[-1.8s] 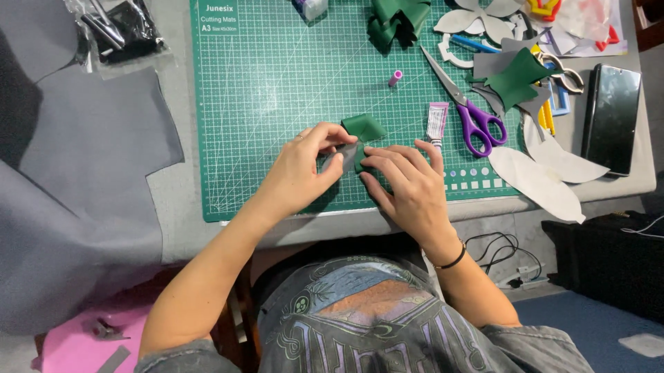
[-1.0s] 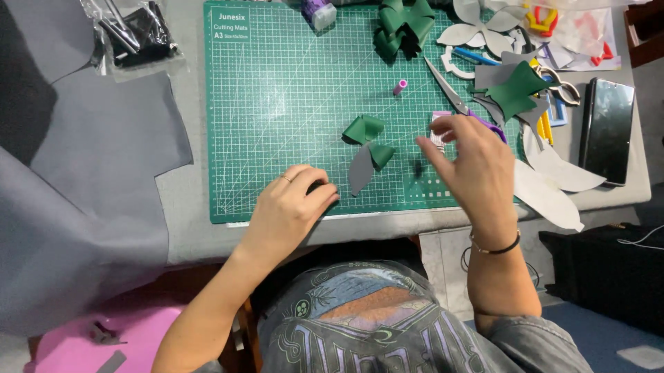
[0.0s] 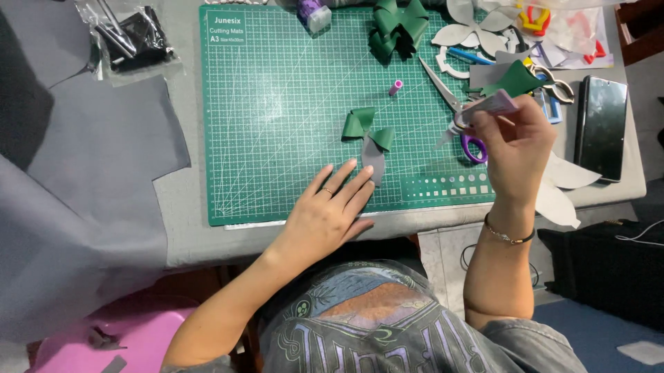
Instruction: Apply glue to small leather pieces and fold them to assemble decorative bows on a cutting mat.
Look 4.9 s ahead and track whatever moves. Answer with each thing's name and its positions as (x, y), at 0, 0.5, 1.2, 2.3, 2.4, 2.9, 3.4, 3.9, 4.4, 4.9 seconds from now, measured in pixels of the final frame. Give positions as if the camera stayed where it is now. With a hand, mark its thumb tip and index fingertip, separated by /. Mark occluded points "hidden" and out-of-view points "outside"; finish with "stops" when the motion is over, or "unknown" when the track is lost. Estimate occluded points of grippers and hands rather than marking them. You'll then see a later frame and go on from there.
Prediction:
small purple glue tube: (481, 111) (447, 138) (436, 146) (418, 143) (418, 144) (413, 147) (442, 131) (430, 123) stops
left hand: (375, 221)/(371, 185) (380, 219)/(375, 179) (381, 213)/(375, 169) (376, 210)/(379, 168) (376, 210)/(379, 168) (376, 210)/(378, 169) (369, 187)/(372, 163) (363, 147)/(361, 165) (376, 154)/(373, 156) (371, 155)/(376, 150)
right hand: (477, 112)/(488, 113) (458, 131)/(449, 127) (428, 145)/(428, 139) (410, 149)/(419, 157) (410, 149)/(418, 157) (411, 155)/(416, 158) (451, 138)/(448, 139) (441, 126)/(461, 97) (401, 160)/(397, 152) (392, 151)/(390, 150)

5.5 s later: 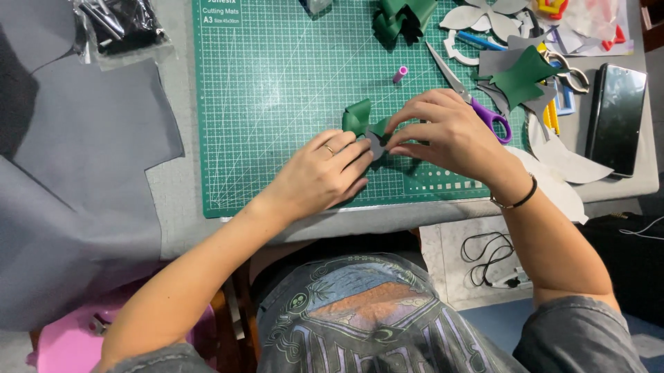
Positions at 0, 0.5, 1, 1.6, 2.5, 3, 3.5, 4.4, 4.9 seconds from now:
left hand: (371, 178)/(374, 153) (368, 182)/(374, 153) (367, 183)/(369, 149) (355, 180)/(353, 149) (380, 189)/(377, 151) stops

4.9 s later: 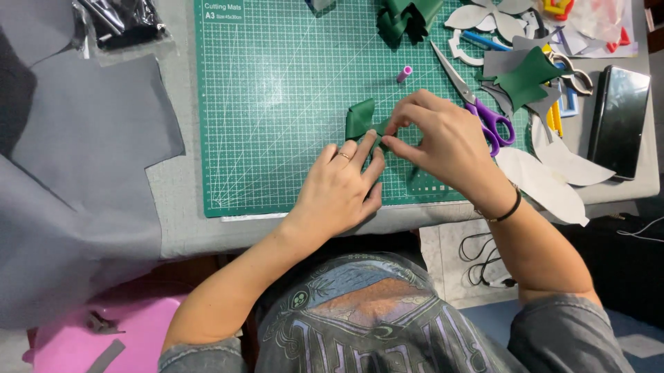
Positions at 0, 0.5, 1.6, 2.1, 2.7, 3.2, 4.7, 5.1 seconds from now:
left hand: (381, 185)/(379, 151) (381, 186)/(381, 151) (342, 127)/(353, 127) (368, 123)/(344, 99) (365, 139)/(364, 117) (361, 134)/(358, 118) (361, 139)/(324, 142) (357, 124)/(329, 134)
right hand: (388, 139)/(392, 135) (388, 145)/(383, 140) (388, 154)/(382, 141) (381, 159)/(375, 137) (375, 161)/(372, 132) stops

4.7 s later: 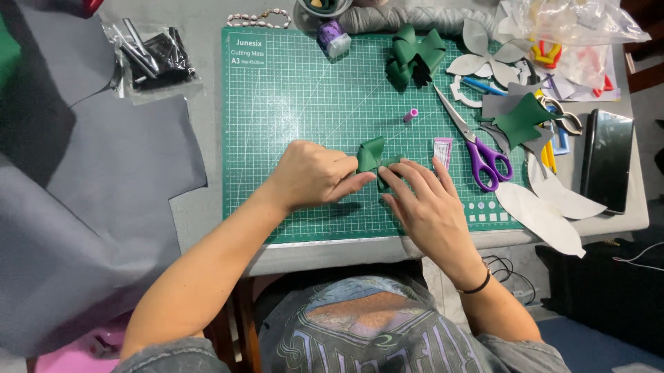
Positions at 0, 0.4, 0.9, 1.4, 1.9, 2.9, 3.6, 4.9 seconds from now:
left hand: (372, 177)/(336, 179) (368, 165)/(341, 171) (365, 153)/(357, 149) (362, 152)/(357, 147) (359, 168)/(366, 163) (359, 178)/(371, 161) stops
right hand: (382, 192)/(380, 170) (383, 193)/(380, 169) (383, 191)/(380, 169) (391, 187)/(381, 169) (397, 187)/(380, 171) (385, 190)/(379, 171) (389, 191)/(385, 174) (381, 196)/(380, 170)

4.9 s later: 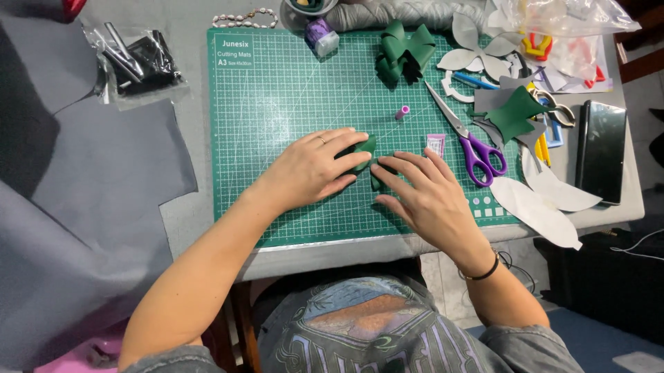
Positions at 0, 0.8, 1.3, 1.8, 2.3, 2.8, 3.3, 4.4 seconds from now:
green leather bow with gray backing: (371, 160) (371, 158) (372, 158) (370, 156) (365, 159) (403, 84) (411, 41) (411, 41)
small purple glue tube: (436, 145) (436, 145) (436, 145) (436, 145) (436, 145) (436, 145) (436, 145) (516, 124)
purple glue cap: (403, 112) (403, 112) (403, 112) (403, 112) (403, 112) (403, 112) (403, 112) (387, 119)
left hand: (354, 176)/(368, 157) (354, 175)/(367, 156) (355, 175)/(371, 151) (361, 161)/(367, 148) (362, 165)/(360, 145) (357, 148)/(354, 130) (351, 151)/(355, 145) (394, 129)/(393, 123)
right hand: (375, 195)/(374, 168) (380, 184)/(373, 167) (382, 178)/(375, 172) (393, 155)/(389, 140) (381, 159)/(380, 126) (419, 87)/(420, 58) (428, 31)/(443, 8) (497, 100)/(515, 87)

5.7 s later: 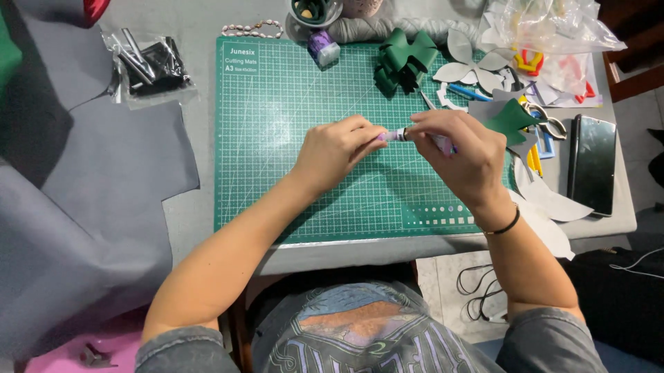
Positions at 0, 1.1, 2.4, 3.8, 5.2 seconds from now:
small purple glue tube: (425, 137) (423, 151) (436, 150) outside (379, 44)
purple glue cap: (384, 137) (386, 153) (394, 150) (407, 7) (368, 46)
left hand: (384, 139)/(387, 130) (386, 156)/(388, 150) (395, 153)/(396, 143) (384, 154)/(350, 171) (381, 153)/(352, 167)
right hand: (417, 122)/(410, 126) (419, 145)/(418, 143) (426, 159)/(428, 141) outside (406, 84)/(377, 9)

